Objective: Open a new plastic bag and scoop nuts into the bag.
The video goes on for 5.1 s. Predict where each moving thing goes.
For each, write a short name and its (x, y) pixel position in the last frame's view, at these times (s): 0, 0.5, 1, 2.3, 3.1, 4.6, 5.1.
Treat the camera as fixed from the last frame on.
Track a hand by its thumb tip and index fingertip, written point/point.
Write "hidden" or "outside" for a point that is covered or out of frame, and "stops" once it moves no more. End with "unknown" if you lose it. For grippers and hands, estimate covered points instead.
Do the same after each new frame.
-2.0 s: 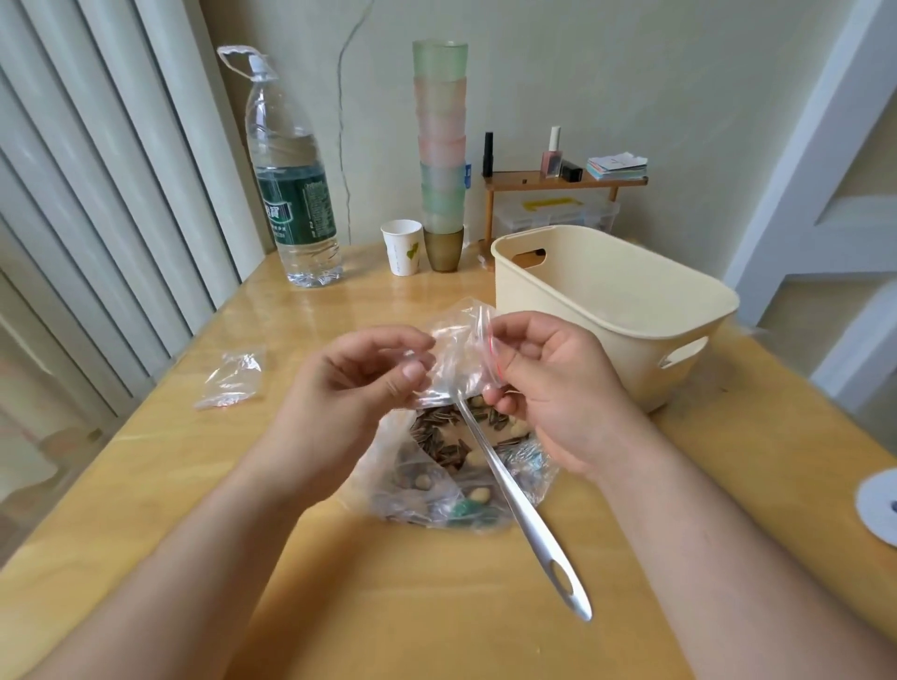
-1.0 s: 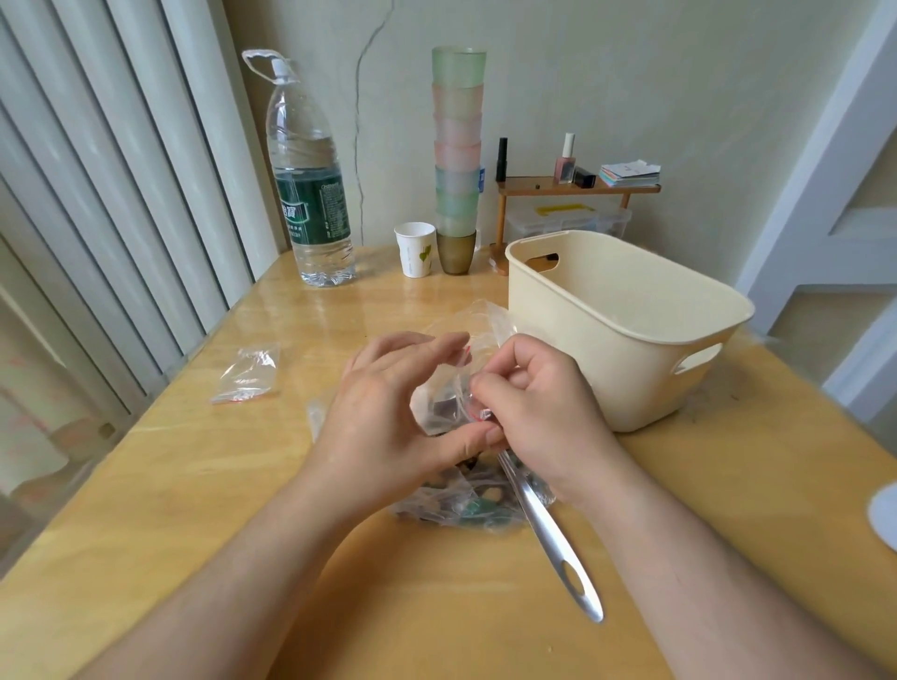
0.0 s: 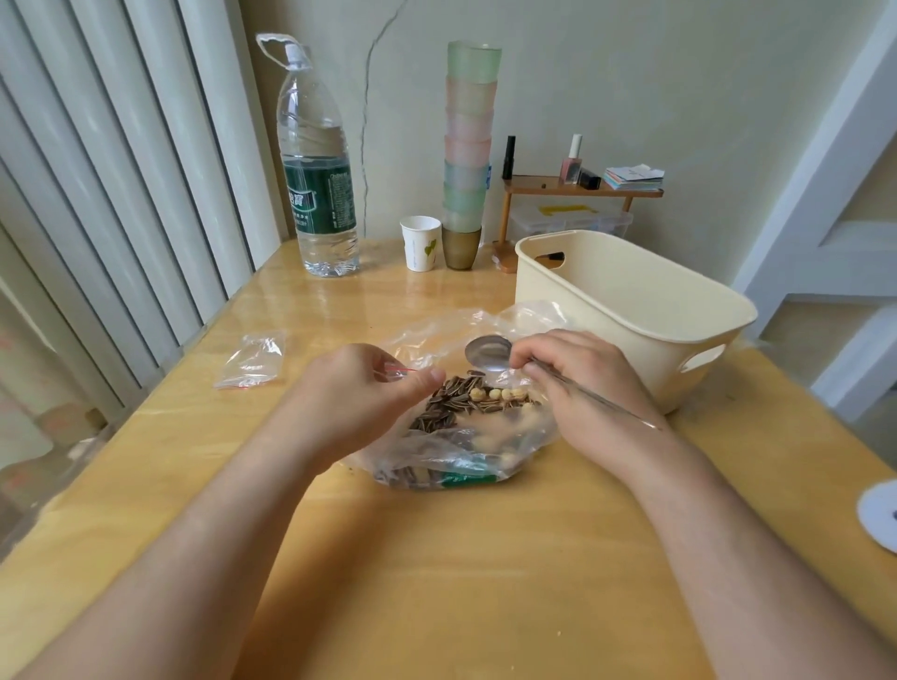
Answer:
small clear zip bag: (398, 381) (401, 385) (455, 468) (405, 430) (444, 397) (463, 389) (455, 390)
long metal spoon: (561, 381) (568, 296) (507, 311) (594, 367) (592, 319) (563, 309) (554, 325)
left hand: (444, 366)/(404, 389) (454, 379)/(410, 392) (518, 449)/(482, 484) (456, 394)/(407, 408) (475, 420)/(447, 361) (507, 398)/(458, 349) (496, 388)/(450, 353)
right hand: (527, 372)/(513, 372) (531, 310)/(513, 323) (514, 335)/(533, 361) (539, 381)/(521, 407) (549, 334)/(538, 363) (527, 323)/(520, 338) (513, 328)/(510, 340)

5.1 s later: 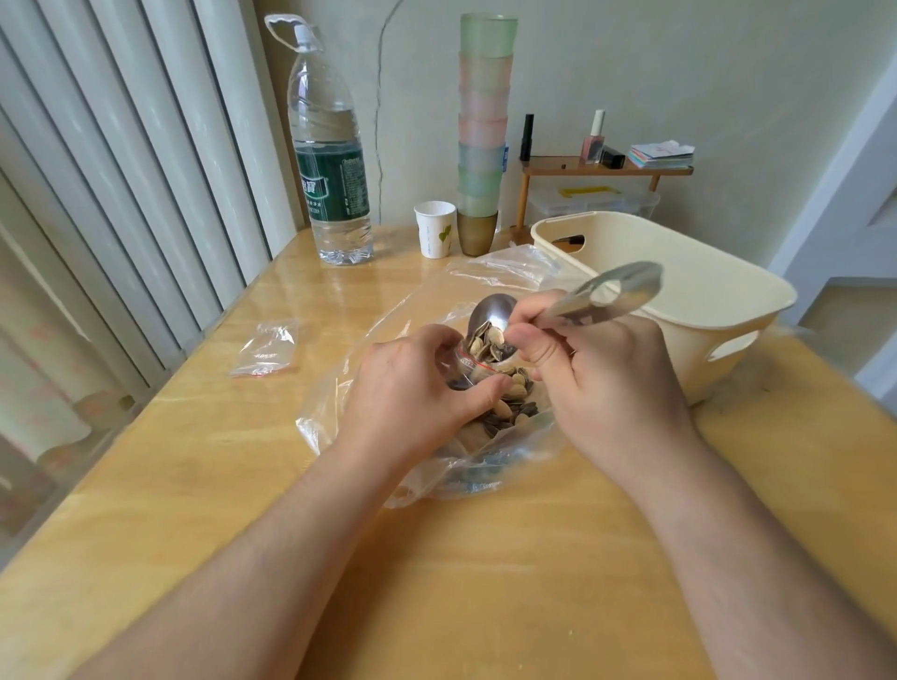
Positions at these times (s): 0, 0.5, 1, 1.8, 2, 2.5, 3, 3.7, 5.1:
small clear zip bag: (465, 379) (461, 373) (438, 365) (441, 397) (438, 396) (444, 390) (440, 387) (434, 387) (462, 372)
long metal spoon: (563, 308) (570, 350) (645, 307) (556, 313) (576, 305) (569, 301) (585, 316) (640, 276) (568, 300)
left hand: (507, 377)/(461, 340) (499, 359)/(458, 337) (463, 308)/(434, 302) (482, 356)/(451, 351) (465, 343)/(442, 341) (475, 341)/(454, 355) (453, 329)/(442, 335) (473, 382)/(459, 376) (500, 371)/(451, 297)
right hand: (523, 313)/(521, 326) (513, 329)/(513, 336) (577, 293)/(559, 309) (536, 337)/(557, 385) (546, 306)/(545, 357) (524, 330)/(524, 366) (536, 332)/(525, 360) (588, 284)/(575, 323) (526, 305)/(523, 318)

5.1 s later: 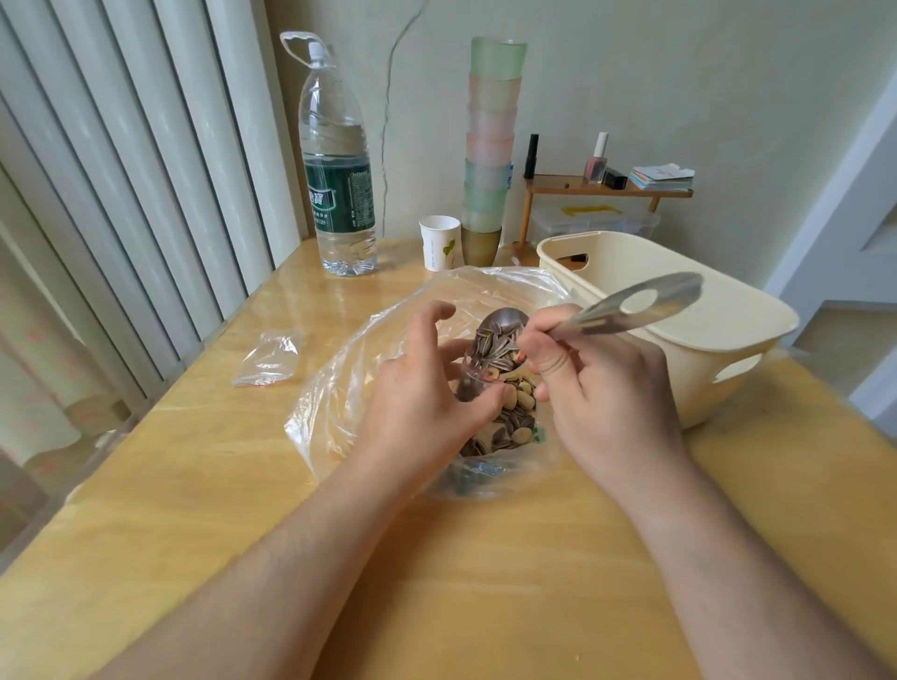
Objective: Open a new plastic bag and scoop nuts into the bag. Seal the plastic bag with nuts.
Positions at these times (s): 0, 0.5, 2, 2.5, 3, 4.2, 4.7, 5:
small clear zip bag: (469, 388) (467, 379) (464, 366) (477, 377) (490, 385) (491, 403) (494, 408) (495, 411)
long metal spoon: (582, 322) (556, 372) (538, 506) stops
left hand: (507, 388)/(460, 313) (505, 376)/(448, 312) (435, 325)/(448, 339) (451, 340)/(464, 327) (472, 345)/(456, 313) (489, 365)/(456, 297) (495, 373)/(457, 297) (495, 374)/(457, 301)
right hand: (537, 325)/(532, 337) (513, 356)/(510, 361) (518, 366)/(511, 334) (490, 386)/(505, 364) (520, 360)/(523, 364) (514, 372)/(521, 367) (511, 373)/(514, 373) (505, 378)/(502, 364)

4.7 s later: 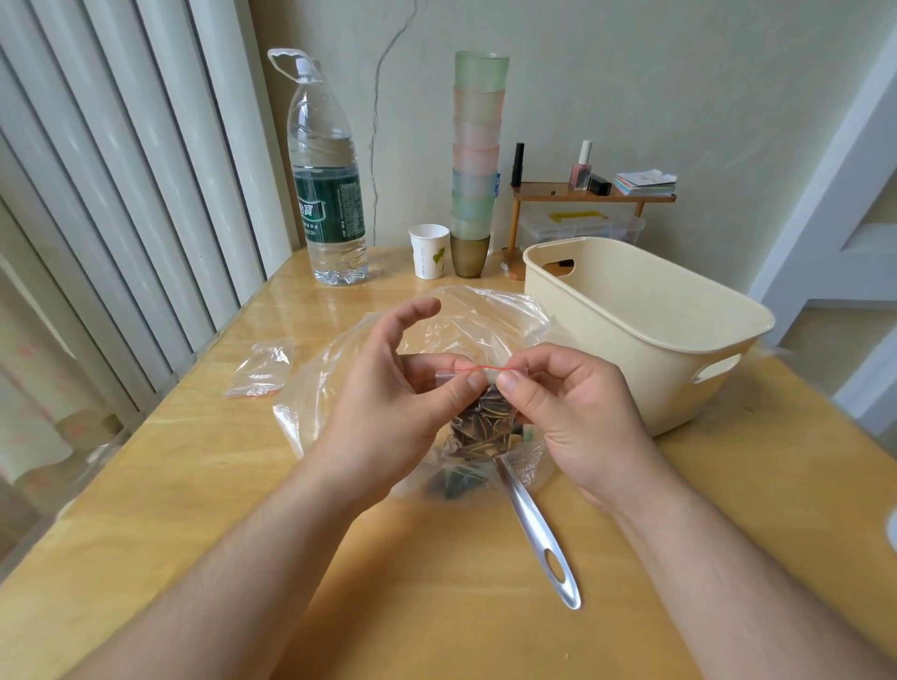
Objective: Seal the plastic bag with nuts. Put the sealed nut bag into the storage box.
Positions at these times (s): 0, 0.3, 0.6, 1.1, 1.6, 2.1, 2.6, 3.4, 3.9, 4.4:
small clear zip bag: (481, 412) (482, 415) (486, 415) (487, 413) (486, 416) (485, 412) (488, 411) (573, 356) (648, 254) (582, 316)
left hand: (481, 378)/(442, 305) (481, 379)/(442, 309) (485, 379)/(461, 332) (480, 378)/(480, 381) (485, 378)/(485, 383) (471, 369)/(473, 383) (479, 372)/(480, 379) (602, 312)/(568, 321) (603, 266)/(595, 275) (607, 287)/(609, 316)
right hand: (496, 378)/(499, 378) (490, 383)/(487, 369) (497, 377)/(493, 377) (497, 379)/(494, 369) (496, 382)/(495, 380) (502, 378)/(510, 381) (507, 381)/(517, 381) (587, 320)/(585, 313) (633, 217)/(642, 223) (622, 321)/(606, 329)

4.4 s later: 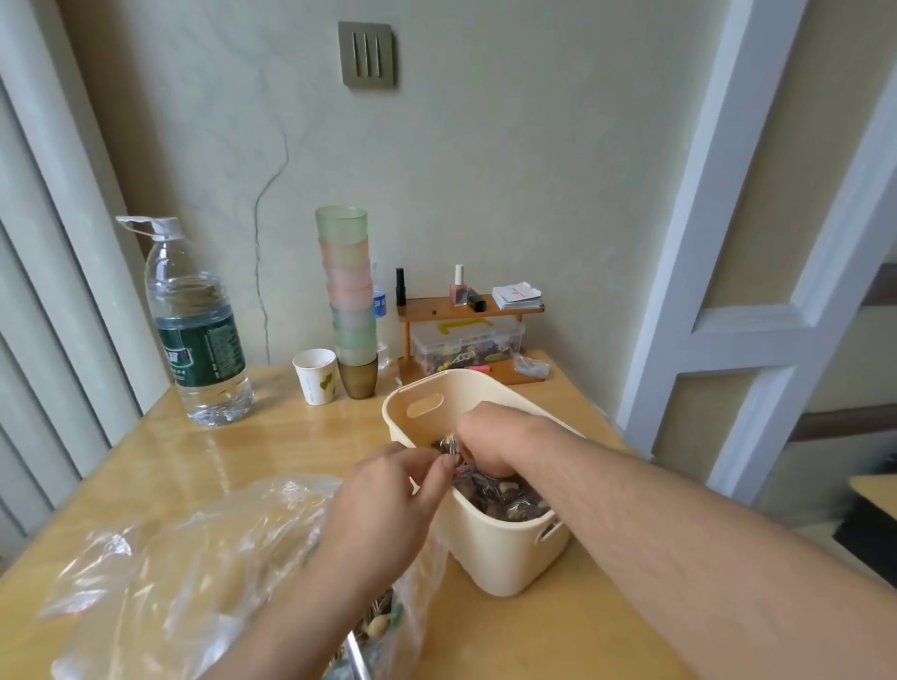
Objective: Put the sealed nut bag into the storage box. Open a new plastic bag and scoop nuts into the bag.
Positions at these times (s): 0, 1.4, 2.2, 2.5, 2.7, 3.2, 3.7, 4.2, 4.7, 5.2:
long metal spoon: (356, 656) (356, 551) (449, 604) (425, 569) (398, 599) (412, 626) (376, 611) (397, 570) (385, 567) (417, 617)
large clear plastic bag of nuts: (252, 596) (364, 661) (362, 669) (333, 626) (317, 656) (332, 667) (310, 678) (292, 637) (257, 637) outside
left hand: (451, 455)/(456, 485) outside/(213, 676) (337, 552)/(340, 563) (291, 508)/(288, 520) (261, 540)/(286, 498) (308, 584)/(302, 579) (285, 543)/(304, 493) (267, 599)/(322, 531) outside outside
right hand: (494, 454)/(480, 463) (405, 561)/(361, 572) (475, 622)/(477, 635) (446, 602)/(439, 595) (429, 639)/(418, 631) (441, 642)/(433, 635) (380, 628)/(384, 668) (412, 599)/(407, 587) (404, 587)/(400, 578) (413, 636)/(424, 630)

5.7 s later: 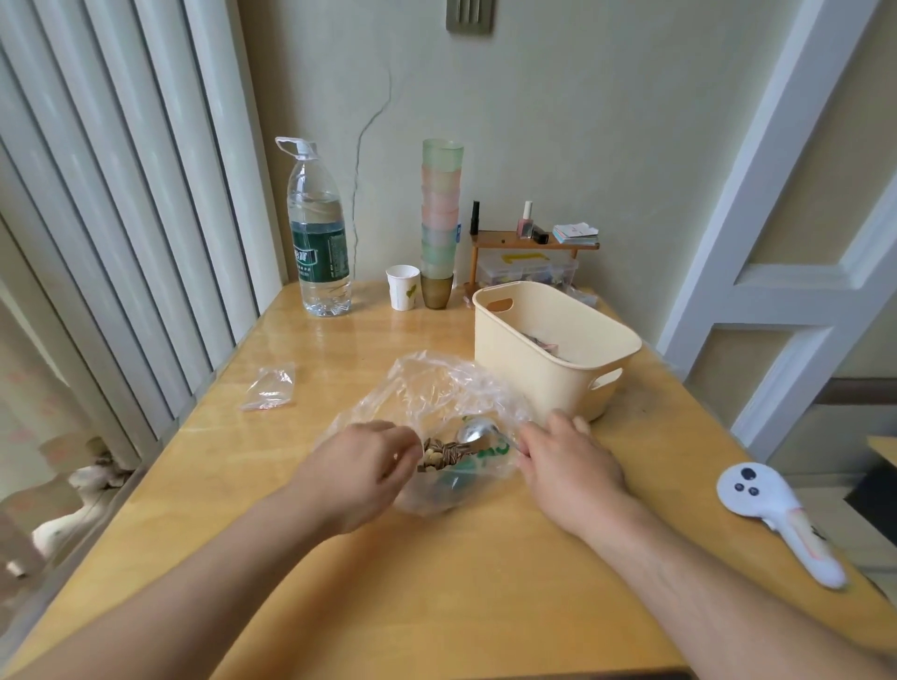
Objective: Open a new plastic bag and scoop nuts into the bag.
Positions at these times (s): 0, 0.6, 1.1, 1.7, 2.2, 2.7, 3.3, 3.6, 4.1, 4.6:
small clear zip bag: (269, 388) (269, 388) (269, 388) (269, 388) (269, 388) (269, 388) (273, 384) (274, 381) (413, 351) (429, 392)
long metal spoon: (519, 446) (466, 434) (466, 434) (466, 434) (466, 434) (466, 434) (466, 434) (466, 434) hidden hidden
large clear plastic bag of nuts: (435, 435) (423, 446) (422, 449) (425, 450) (429, 441) (426, 423) (412, 430) (408, 429) (425, 442) (425, 442)
left hand: (411, 453)/(419, 458) (406, 482)/(384, 460) (406, 491)/(395, 479) (375, 461)/(378, 458) (404, 438)/(416, 434) (422, 402)/(428, 396) (300, 356)/(313, 345) (267, 400)/(274, 407) (414, 356)/(415, 346) (420, 394)/(402, 371)
right hand: (518, 447)/(524, 444) (451, 485)/(424, 489) (479, 488)/(440, 495) (505, 459)/(475, 462) (472, 463)/(450, 448) (446, 431)/(441, 431) (416, 426)/(411, 404) (386, 440)/(380, 436) (405, 373)/(421, 350) (435, 386)/(429, 392)

